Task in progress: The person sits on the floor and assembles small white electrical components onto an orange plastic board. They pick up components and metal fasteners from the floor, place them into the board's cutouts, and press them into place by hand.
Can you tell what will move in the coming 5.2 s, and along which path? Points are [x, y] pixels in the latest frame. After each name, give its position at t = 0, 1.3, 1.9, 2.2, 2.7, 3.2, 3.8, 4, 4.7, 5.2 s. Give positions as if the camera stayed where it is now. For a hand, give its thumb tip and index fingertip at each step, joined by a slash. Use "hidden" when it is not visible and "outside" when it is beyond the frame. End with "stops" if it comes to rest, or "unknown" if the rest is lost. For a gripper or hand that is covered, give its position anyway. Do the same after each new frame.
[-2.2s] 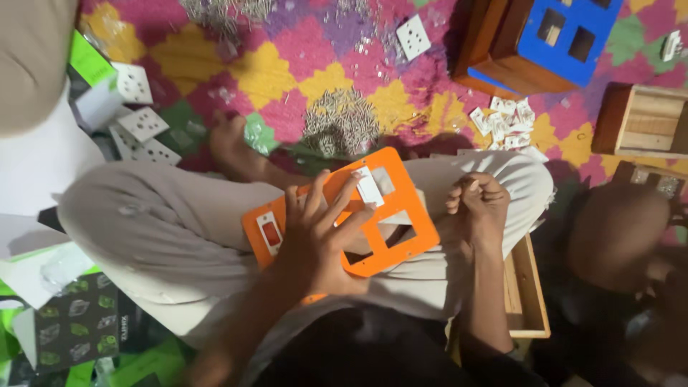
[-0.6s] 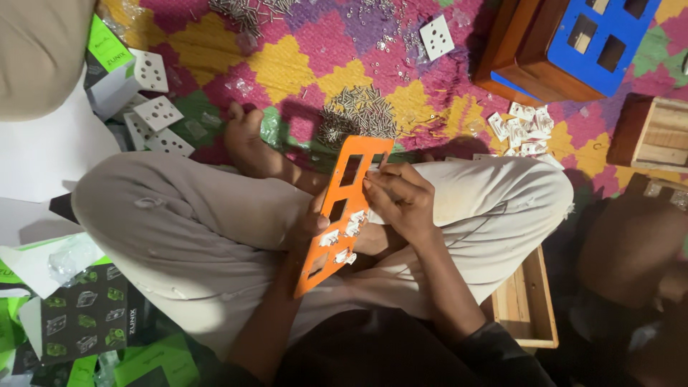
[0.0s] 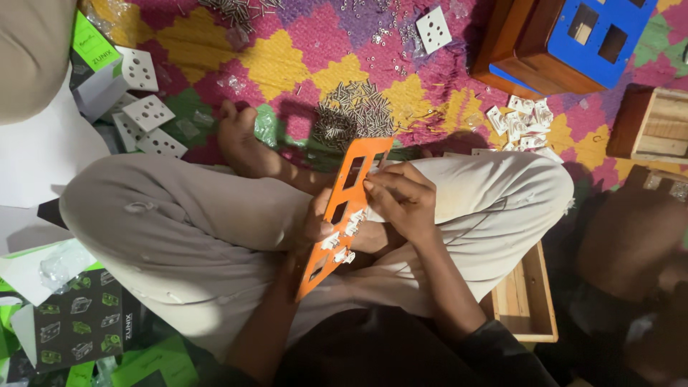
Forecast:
orange plastic board with cutouts: [344, 213] [345, 212] [349, 214] [350, 218] [352, 223] [346, 219] [343, 216] [345, 217] [314, 210] [322, 213]
left hand: [331, 226]/[359, 198] [337, 220]/[359, 187] [339, 229]/[361, 188] [340, 231]/[358, 182] [345, 235]/[363, 196] [351, 245]/[366, 194] [345, 253]/[361, 202] [345, 253]/[362, 202] [355, 245]/[357, 187] [366, 208]/[351, 170]
right hand: [371, 185]/[372, 175] [372, 183]/[375, 174] [377, 174]/[381, 170] [380, 169]/[378, 167] [383, 171]/[381, 168] [383, 172]/[377, 163] [367, 175]/[367, 162] [368, 169]/[368, 162] [371, 108]/[366, 100] outside

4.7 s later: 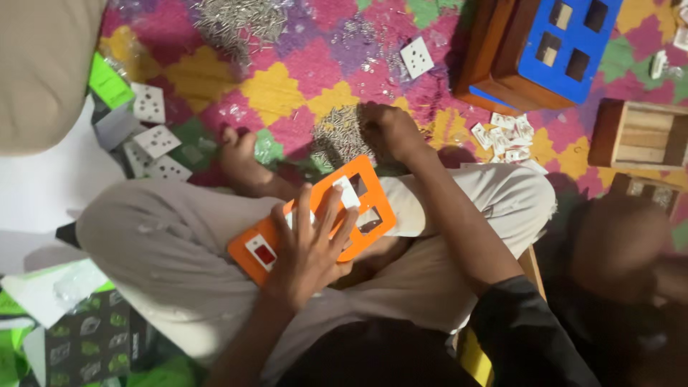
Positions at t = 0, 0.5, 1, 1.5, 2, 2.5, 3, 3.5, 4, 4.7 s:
orange plastic board with cutouts: [313, 226] [320, 228] [319, 224] [314, 228] [311, 229] [316, 228] [315, 230] [318, 230] [318, 230] [314, 240]
small white switch module: hidden hidden [417, 6] [372, 180] [362, 187] [360, 189] [360, 187] [372, 166] [381, 151] [364, 195]
left hand: [352, 258]/[352, 202] [362, 222]/[345, 186] [357, 215]/[340, 184] [356, 216]/[331, 182] [352, 213]/[333, 183] [349, 212]/[332, 182] [359, 216]/[340, 174] [372, 212]/[359, 171] [367, 218]/[348, 171] [359, 214]/[354, 175]
right hand: [363, 129]/[358, 122] outside outside [370, 193]/[381, 173] [361, 205]/[368, 178] [369, 196]/[354, 186] [372, 192]/[368, 184] [368, 123]/[364, 115] [376, 161]/[387, 141] [369, 211]/[368, 200]

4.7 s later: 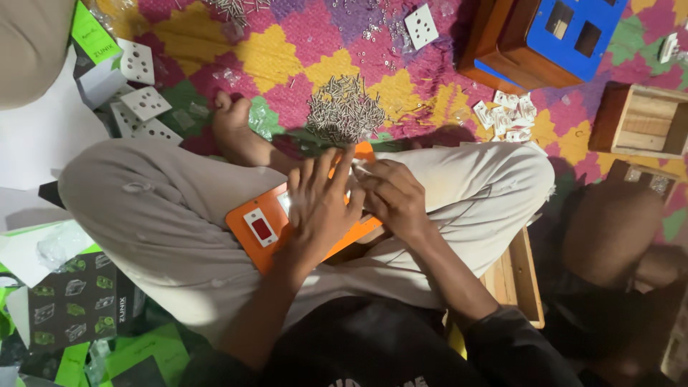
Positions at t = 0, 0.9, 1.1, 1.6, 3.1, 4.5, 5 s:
orange plastic board with cutouts: [307, 211] [310, 212] [311, 213] [310, 212] [310, 212] [338, 180] [312, 208]
small white switch module: [360, 167] [360, 170] [360, 171] [359, 171] [360, 172] [355, 149] [334, 151]
left hand: [354, 187]/[351, 146] [361, 186]/[346, 153] [360, 189]/[344, 156] [360, 190]/[344, 155] [362, 191]/[348, 153] [329, 235]/[313, 103] [319, 192]/[327, 143]
right hand: [365, 185]/[365, 172] [360, 118]/[362, 99] [354, 112]/[358, 109] [371, 108]/[370, 100] [359, 146]/[360, 131] [389, 26]/[388, 45] [357, 145]/[351, 153]

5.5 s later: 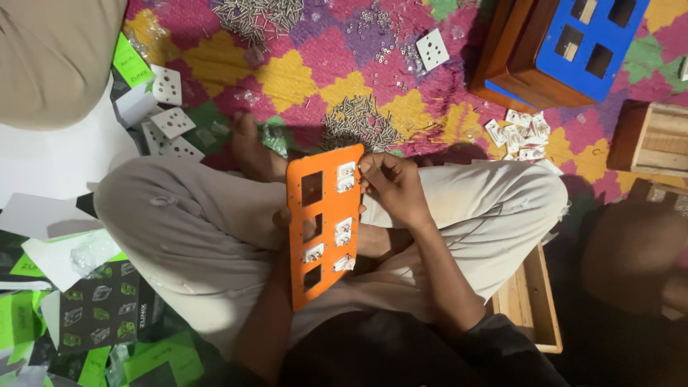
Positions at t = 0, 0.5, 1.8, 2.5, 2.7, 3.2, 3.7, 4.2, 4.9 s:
orange plastic board with cutouts: [325, 224] [326, 223] [316, 222] [305, 220] [303, 227] [332, 217] [329, 220] [324, 219] [323, 219]
small white switch module: [346, 171] [348, 171] [337, 167] [327, 162] [330, 165] [358, 162] [363, 172] stops
left hand: [332, 208]/[343, 159] [332, 208]/[343, 161] [325, 209]/[342, 161] [321, 211]/[341, 162] [275, 193]/[300, 124] [397, 234]/[369, 156] [385, 208]/[355, 161] [368, 195]/[352, 163] [360, 191]/[354, 167]
right hand: [365, 168]/[360, 171] [361, 169]/[363, 165] [400, 168]/[365, 153] [374, 123]/[373, 117] [350, 123]/[348, 115] [430, 106]/[431, 117] [392, 162]/[397, 167] [385, 180]/[384, 179] [366, 179]/[379, 157]

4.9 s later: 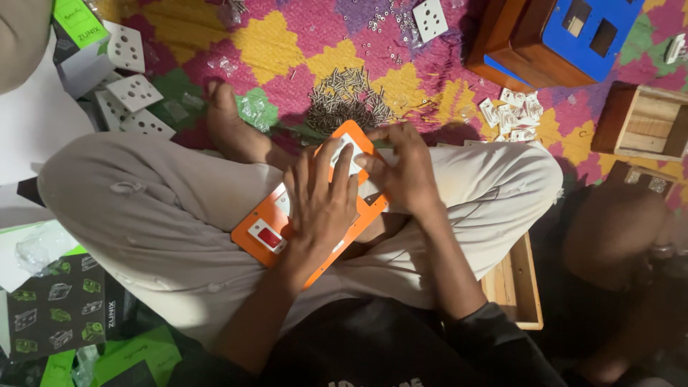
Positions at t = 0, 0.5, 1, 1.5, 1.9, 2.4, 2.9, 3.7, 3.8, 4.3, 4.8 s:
orange plastic board with cutouts: [312, 204] [316, 204] [317, 200] [317, 201] [317, 199] [316, 200] [316, 201] [318, 208] [320, 211] [328, 225] [323, 217]
small white switch module: [351, 149] [352, 151] [354, 149] [355, 152] [353, 150] [353, 151] [352, 153] [351, 158] [354, 158] [358, 162] [357, 169]
left hand: [352, 174]/[347, 148] [351, 174]/[349, 152] [353, 175]/[348, 149] [349, 175]/[347, 155] [349, 176]/[343, 153] [354, 176]/[343, 149] [351, 173]/[342, 149] [361, 229]/[359, 172] [365, 228]/[363, 169] [322, 208]/[346, 175] [299, 221]/[340, 206]
right hand: [358, 161]/[373, 137] [360, 162]/[356, 155] [366, 168]/[356, 150] [365, 169]/[357, 156] [369, 169]/[356, 146] [368, 168]/[355, 148] [365, 171]/[352, 151] [390, 51]/[392, 52] [388, 48]/[388, 41] [407, 79]/[408, 78] [360, 172]/[361, 162]

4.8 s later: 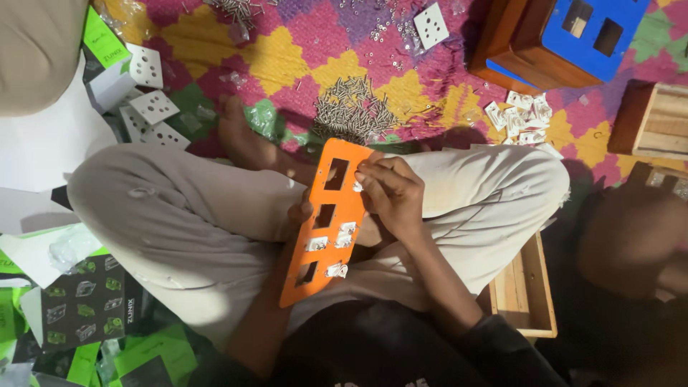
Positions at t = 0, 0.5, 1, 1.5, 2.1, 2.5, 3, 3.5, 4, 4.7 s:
orange plastic board with cutouts: [329, 221] [334, 223] [333, 220] [335, 220] [335, 220] [334, 219] [337, 221] [338, 223] [339, 224] [363, 214]
small white switch module: [361, 174] [363, 175] [364, 176] hidden hidden hidden hidden hidden hidden [359, 157]
left hand: [305, 225]/[346, 210] [311, 212]/[353, 196] [316, 205]/[355, 190] [319, 202]/[359, 187] [321, 206]/[362, 186] [322, 204]/[357, 192] [325, 203]/[354, 197] [323, 205]/[343, 216] [331, 210]/[359, 181] [405, 217]/[372, 167]
right hand: [363, 177]/[363, 167] [370, 164]/[373, 167] [368, 173]/[370, 165] [372, 171]/[373, 168] [371, 176]/[374, 168] [369, 175]/[372, 171] [372, 163]/[375, 167] [373, 166]/[379, 170] [377, 164]/[380, 169] [419, 179]/[387, 179]

